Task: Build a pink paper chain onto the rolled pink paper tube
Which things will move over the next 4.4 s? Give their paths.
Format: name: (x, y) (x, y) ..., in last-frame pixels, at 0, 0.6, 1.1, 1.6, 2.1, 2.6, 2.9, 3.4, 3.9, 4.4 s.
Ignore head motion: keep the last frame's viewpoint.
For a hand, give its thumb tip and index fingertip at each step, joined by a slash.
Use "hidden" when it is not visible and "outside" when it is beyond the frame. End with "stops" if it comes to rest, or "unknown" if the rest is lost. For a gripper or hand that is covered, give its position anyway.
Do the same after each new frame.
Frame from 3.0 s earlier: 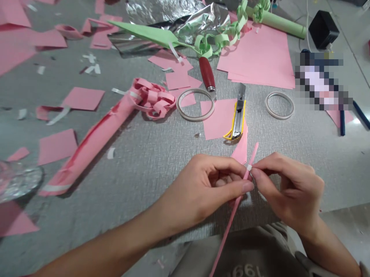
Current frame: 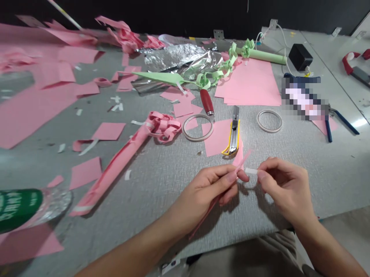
narrow pink paper strip: (219, 197) (222, 200) (223, 198) (225, 209) (230, 209) (226, 212) (229, 212) stops
left hand: (241, 171)/(248, 183) (238, 169)/(246, 185) (240, 172)/(234, 184) (247, 178)/(241, 193) (245, 183)/(247, 194) (247, 182)/(251, 196) (247, 184)/(254, 196) (246, 183)/(255, 199) (244, 184)/(247, 191) (245, 184)/(248, 192)
right hand: (259, 173)/(257, 181) (262, 170)/(261, 181) (274, 166)/(265, 168) (241, 178)/(244, 182) (242, 175)/(249, 189) (236, 181)/(237, 192) (237, 180)/(236, 191) (237, 181)/(236, 193) (243, 178)/(244, 192) (241, 179)/(243, 191)

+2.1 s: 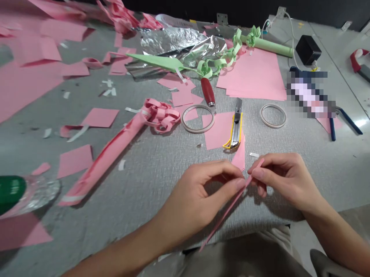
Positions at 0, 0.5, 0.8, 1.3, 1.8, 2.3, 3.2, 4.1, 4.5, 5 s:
narrow pink paper strip: (232, 205) (228, 207) (231, 207) (232, 208) (230, 207) (232, 209) (230, 202) (231, 210) (256, 202) (241, 209)
left hand: (248, 178)/(249, 189) (251, 177)/(254, 192) (250, 179)/(258, 192) (249, 179)/(258, 195) (247, 179)/(249, 187) (248, 180)/(251, 188) (240, 178)/(246, 185) (256, 196)/(262, 198) (225, 210)/(230, 213) (237, 212)/(239, 213)
right hand: (247, 170)/(252, 184) (240, 176)/(240, 187) (241, 175)/(239, 187) (241, 176)/(238, 188) (246, 174)/(247, 188) (244, 174)/(245, 187) (239, 178)/(247, 188) (262, 196)/(262, 192) (313, 183)/(304, 182) (257, 208)/(245, 218)

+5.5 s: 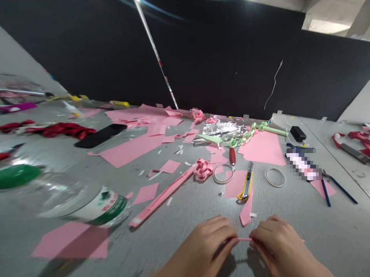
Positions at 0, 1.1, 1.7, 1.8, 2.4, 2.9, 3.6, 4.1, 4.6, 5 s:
narrow pink paper strip: (245, 239) hidden (230, 194) (265, 206) (269, 194) (276, 198) (255, 183) stops
pink paper chain: (203, 170) (203, 170) (203, 170) (203, 170) (216, 187) (224, 207) (231, 210) (232, 194) (246, 189) (247, 195)
rolled pink paper tube: (163, 195) (163, 195) (163, 195) (163, 195) (163, 195) (163, 195) (163, 195) (161, 193) (184, 178) (199, 187)
left hand: (235, 234)/(236, 244) (235, 217)/(230, 222) (219, 191)/(219, 188) (205, 180)/(205, 179) (208, 184)/(206, 193) (222, 187)/(222, 203) (229, 201)/(232, 200) (199, 175)/(201, 175) (215, 168)/(214, 172) (239, 188)/(240, 190)
right hand: (256, 239)/(252, 249) (231, 138)/(228, 139) (244, 200)/(244, 213) (249, 194)/(252, 205) (266, 179)/(269, 188) (267, 187)/(271, 204) (237, 210)/(226, 215) (234, 194)/(235, 198) (244, 175)/(242, 183) (257, 182)/(254, 186)

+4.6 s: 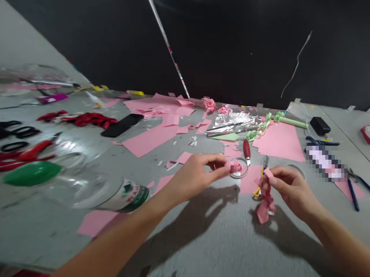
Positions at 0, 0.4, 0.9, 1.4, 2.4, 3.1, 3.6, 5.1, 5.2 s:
pink paper chain: (267, 192) (268, 199) (263, 198) (263, 200) (261, 206) (255, 220) (257, 212) (234, 201) (233, 200)
rolled pink paper tube: (199, 174) (216, 186) stops
left hand: (232, 166)/(230, 169) (259, 191)/(259, 192) (257, 194)/(258, 196) (257, 195)/(258, 196) (254, 197)/(257, 207) (244, 205)/(252, 212) (247, 202)/(253, 208) (233, 180)/(233, 182) (233, 180)/(232, 182)
right hand: (266, 179)/(263, 186) (283, 188)/(278, 192) (276, 188)/(273, 196) (275, 193)/(272, 201) (279, 224)/(270, 225) (305, 178)/(300, 177) (266, 245)/(260, 242) (271, 211)/(267, 208) (257, 192)/(257, 192)

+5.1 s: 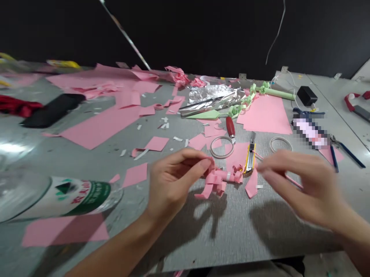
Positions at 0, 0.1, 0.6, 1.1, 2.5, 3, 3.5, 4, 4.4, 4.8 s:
pink paper chain: (215, 182) (214, 182) (211, 178) (225, 191) (246, 209) (242, 210) stops
thin white tape roll: (281, 145) (281, 145) (281, 145) (281, 145) (278, 165) (271, 178) (266, 171) (271, 136) (258, 101) (276, 99)
left hand: (210, 161)/(210, 163) (210, 160)/(210, 163) (209, 157)/(209, 160) (227, 172)/(228, 176) (254, 182)/(258, 175) (259, 170)/(251, 173) (259, 163)/(251, 166) (279, 137)/(266, 146) unknown
right hand: (258, 185)/(254, 182) (244, 169)/(244, 169) (240, 165)/(238, 160) (277, 162)/(274, 164) (289, 170)/(286, 167) (291, 193)/(278, 188) (285, 180)/(273, 180) (292, 143)/(274, 144) (311, 135)/(266, 137) (324, 116)/(290, 118)

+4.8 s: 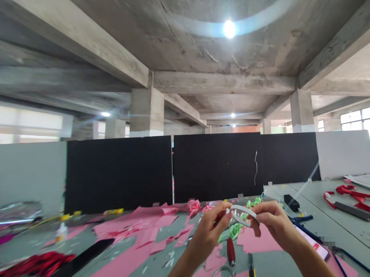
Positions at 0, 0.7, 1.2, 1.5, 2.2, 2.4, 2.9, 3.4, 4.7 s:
thin white tape roll: (244, 216) (241, 233) (239, 230) (243, 235) (240, 227) (244, 223) (251, 216) (273, 223) outside
left hand: (235, 211)/(235, 215) (240, 238)/(241, 235) (235, 233)/(237, 231) (243, 228)/(238, 240) (235, 226)/(239, 221) (243, 223)/(245, 220) (246, 230)/(248, 228) (225, 246)/(224, 240) outside
right hand: (255, 219)/(247, 222) (248, 239)/(241, 245) (247, 235)/(241, 240) (255, 245)/(244, 249) (242, 241)/(238, 255) (242, 231)/(241, 247) (246, 226)/(254, 244) (268, 239)/(276, 256) outside

